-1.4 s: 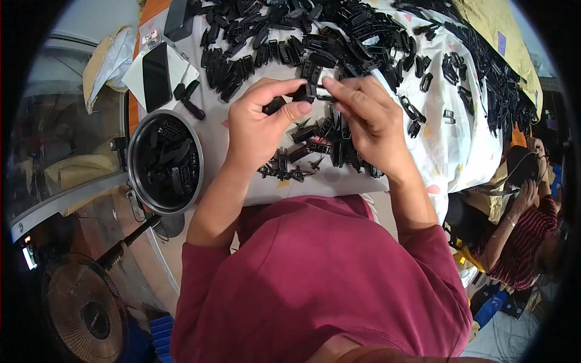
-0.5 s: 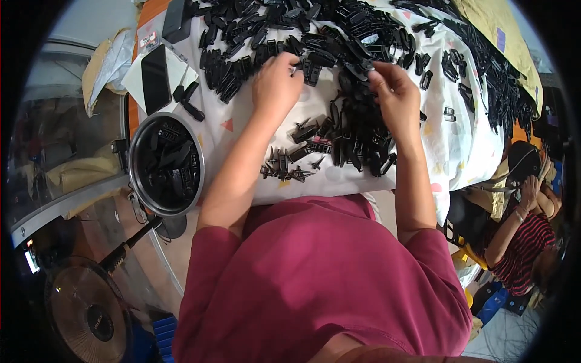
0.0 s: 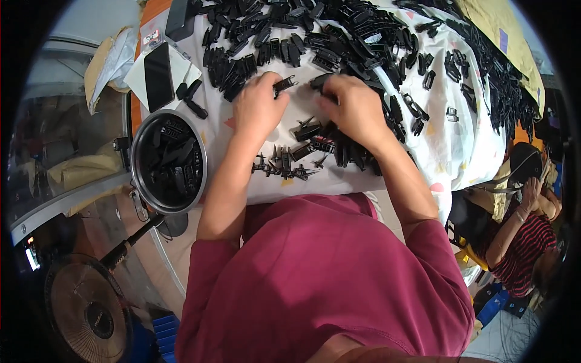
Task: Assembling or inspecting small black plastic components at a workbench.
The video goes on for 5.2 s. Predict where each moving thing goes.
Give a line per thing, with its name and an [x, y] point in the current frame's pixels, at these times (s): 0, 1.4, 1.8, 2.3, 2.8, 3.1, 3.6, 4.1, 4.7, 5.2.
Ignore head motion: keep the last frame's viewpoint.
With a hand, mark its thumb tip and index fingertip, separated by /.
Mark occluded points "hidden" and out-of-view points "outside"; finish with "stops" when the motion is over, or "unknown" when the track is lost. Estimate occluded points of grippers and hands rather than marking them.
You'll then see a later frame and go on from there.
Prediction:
black plastic clip: hidden [287, 121] [262, 152] hidden hidden hidden hidden hidden hidden hidden
black plastic clip body: [284, 84] [318, 108] [282, 112] hidden hidden hidden hidden hidden hidden hidden
black plastic clip body: hidden hidden hidden hidden hidden [236, 90] [304, 113] [308, 120] [315, 124] [293, 114]
black plastic clip frame: hidden hidden hidden hidden [361, 90] [360, 105] [330, 116] [319, 128] hidden hidden
left hand: [284, 93]/[280, 80] [317, 114]/[315, 93] [259, 114]/[272, 97] [186, 142]/[173, 141] [219, 105]/[213, 99] [237, 93]/[233, 97] [303, 132]/[303, 102] [305, 128]/[312, 112] [301, 117]/[311, 105] [303, 99]/[308, 91]
right hand: [322, 101]/[333, 92] [332, 119]/[335, 97] [345, 108]/[351, 83] [350, 106]/[347, 89] [365, 87]/[361, 87] [375, 82]/[365, 91] [331, 127]/[327, 99] [331, 139]/[323, 116] [319, 132]/[320, 124] [343, 105]/[341, 99]

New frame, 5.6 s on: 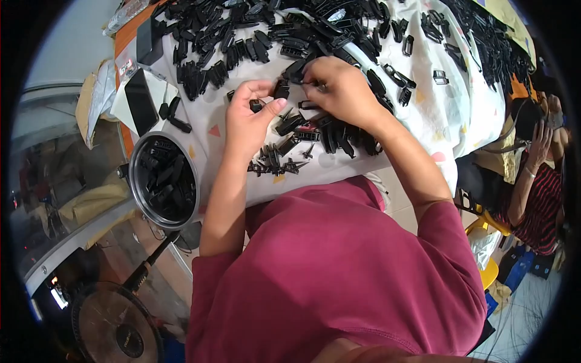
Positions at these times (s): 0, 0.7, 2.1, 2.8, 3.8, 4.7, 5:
black plastic clip body: [256, 105] [260, 124] [262, 97] [254, 136] [289, 145] [293, 145] [270, 155]
black plastic clip body: [281, 90] [286, 105] [288, 84] [259, 96] [301, 95] [294, 98] [287, 121]
black plastic clip frame: hidden hidden hidden hidden [316, 75] [308, 108] hidden
left hand: [285, 101]/[280, 89] [290, 112]/[281, 88] [288, 92]/[280, 75] [259, 100]/[252, 89] [301, 104]/[301, 83] [294, 101]/[300, 88] [261, 118]/[277, 107]
right hand: [312, 90]/[310, 81] [322, 111]/[306, 93] [315, 97]/[314, 74] [316, 108]/[308, 94] [332, 78]/[311, 69] [313, 120]/[304, 89] [287, 133]/[287, 113]

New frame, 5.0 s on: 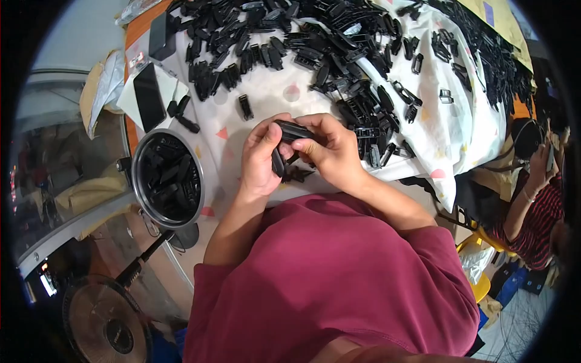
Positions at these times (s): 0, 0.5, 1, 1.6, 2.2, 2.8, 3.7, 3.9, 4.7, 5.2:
black plastic clip body: [245, 107] [245, 107] [279, 102] [297, 112] [159, 171] hidden hidden hidden hidden hidden
black plastic clip frame: hidden hidden [305, 88] [312, 112] hidden hidden hidden hidden hidden hidden
black plastic clip body: hidden [296, 135] [296, 135] [296, 135] [296, 135] [295, 131] [255, 125] [261, 125] [298, 115] [243, 146]
left hand: [271, 127]/[287, 117] [243, 108]/[230, 109] [282, 114]/[276, 96] [300, 122]/[294, 104] [169, 164]/[160, 156] [288, 137]/[283, 127] [262, 130]/[255, 117] [263, 130]/[256, 114] [297, 125]/[295, 107] [261, 136]/[260, 128]
right hand: [295, 143]/[297, 123] [336, 97]/[348, 90] [312, 93]/[303, 82] [309, 105]/[310, 107] [327, 118]/[331, 98] [331, 139]/[329, 128] [332, 122]/[329, 103] [318, 100]/[323, 91] [310, 115]/[311, 112] [312, 116]/[313, 105]

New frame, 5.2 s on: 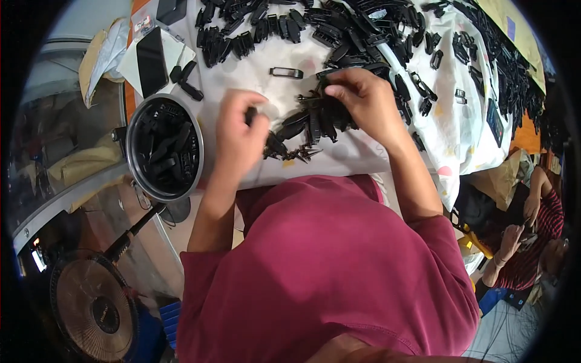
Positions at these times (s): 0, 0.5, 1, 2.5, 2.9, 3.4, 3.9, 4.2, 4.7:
black plastic clip frame: [286, 73] [272, 67] [308, 88] hidden hidden hidden hidden hidden hidden
black plastic clip body: [291, 130] [268, 111] [288, 93] hidden [250, 102] [271, 114] [274, 115] [275, 114] [274, 170]
black plastic clip body: hidden hidden hidden [270, 86] [273, 88] [299, 100] [312, 98] [313, 100] [302, 122]
black plastic clip frame: hidden hidden hidden hidden [350, 119] [349, 96] [332, 102] hidden hidden
left hand: [270, 108]/[270, 100] [263, 120]/[264, 109] [291, 104]/[279, 80] [264, 95]/[262, 88] [280, 98]/[271, 81] [303, 113]/[297, 93] [311, 112]/[307, 93] [310, 111]/[308, 92] [276, 123]/[283, 109]
right hand: [328, 93]/[329, 82] [278, 80]/[284, 65] [314, 101]/[308, 72] [334, 98]/[333, 90] [360, 125]/[362, 112] [349, 103]/[345, 69] [347, 112]/[337, 88] [347, 115]/[328, 94] [322, 131]/[319, 113]

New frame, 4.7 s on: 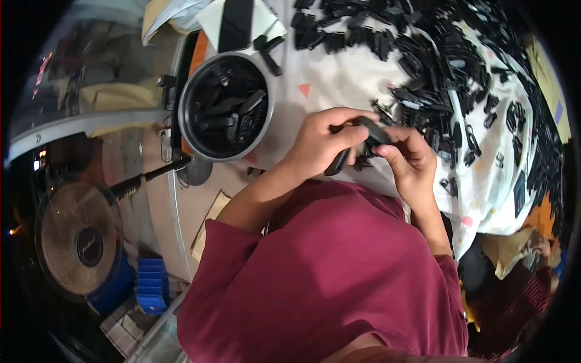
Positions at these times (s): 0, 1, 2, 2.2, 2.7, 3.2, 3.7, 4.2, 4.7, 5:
black plastic clip body: hidden [350, 115] [388, 117] [392, 119] [392, 127] [395, 125] [343, 114] [355, 118] [371, 123] [363, 128]
black plastic clip frame: hidden [403, 139] [408, 126] [407, 127] [404, 139] hidden hidden hidden hidden hidden
black plastic clip body: hidden [389, 139] [389, 139] [389, 139] [389, 139] [389, 139] [389, 139] [387, 142] [417, 124] [408, 130]
black plastic clip frame: hidden hidden hidden hidden hidden hidden hidden [429, 128] [421, 133] [411, 140]
left hand: [354, 122]/[361, 113] [346, 124]/[345, 114] [379, 119]/[379, 105] [384, 125]/[381, 114] [378, 139]/[387, 118] [393, 133]/[399, 117] [363, 119]/[366, 111] [370, 143]/[374, 137] [400, 133]/[399, 117] [392, 138]/[394, 116]
right hand: [386, 145]/[388, 129] [404, 156]/[404, 143] [414, 137]/[414, 117] [411, 138]/[415, 116] [418, 153]/[408, 134] [396, 150]/[411, 129] [432, 129]/[442, 127] [424, 132]/[433, 120] [414, 145]/[423, 125] [412, 151]/[420, 129]

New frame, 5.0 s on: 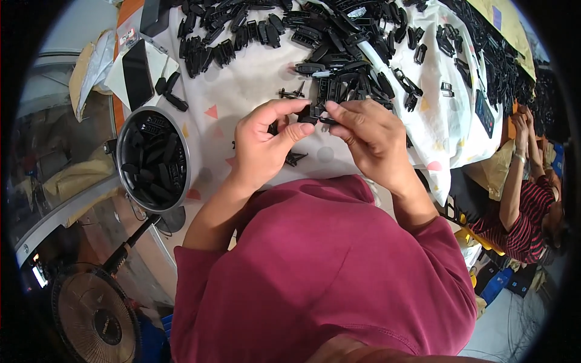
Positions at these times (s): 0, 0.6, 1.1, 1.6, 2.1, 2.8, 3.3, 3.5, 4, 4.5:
black plastic clip body: [273, 128] [285, 149] [287, 148] [289, 146] [295, 149] [302, 154] [273, 131] hidden hidden hidden
black plastic clip frame: hidden hidden [376, 66] [330, 92] [331, 105] hidden hidden hidden hidden hidden
black plastic clip body: hidden hidden [318, 112] [318, 112] [318, 112] [318, 112] [318, 112] [316, 112] [311, 102] [306, 114]
left hand: [308, 124]/[302, 100] [283, 102]/[295, 100] [293, 112]/[293, 103] [312, 107]/[311, 92] [314, 115]/[309, 91] [312, 108]/[318, 96] [277, 87]/[282, 98] [316, 122]/[306, 113] [312, 114]/[311, 92] [311, 120]/[309, 101]
right hand: [335, 128]/[331, 103] [339, 118]/[343, 109] [366, 77]/[377, 64] [342, 98]/[336, 80] [342, 113]/[337, 91] [333, 127]/[328, 105] [362, 71]/[366, 65] [361, 73]/[367, 66] [325, 117]/[323, 91] [337, 124]/[323, 104]

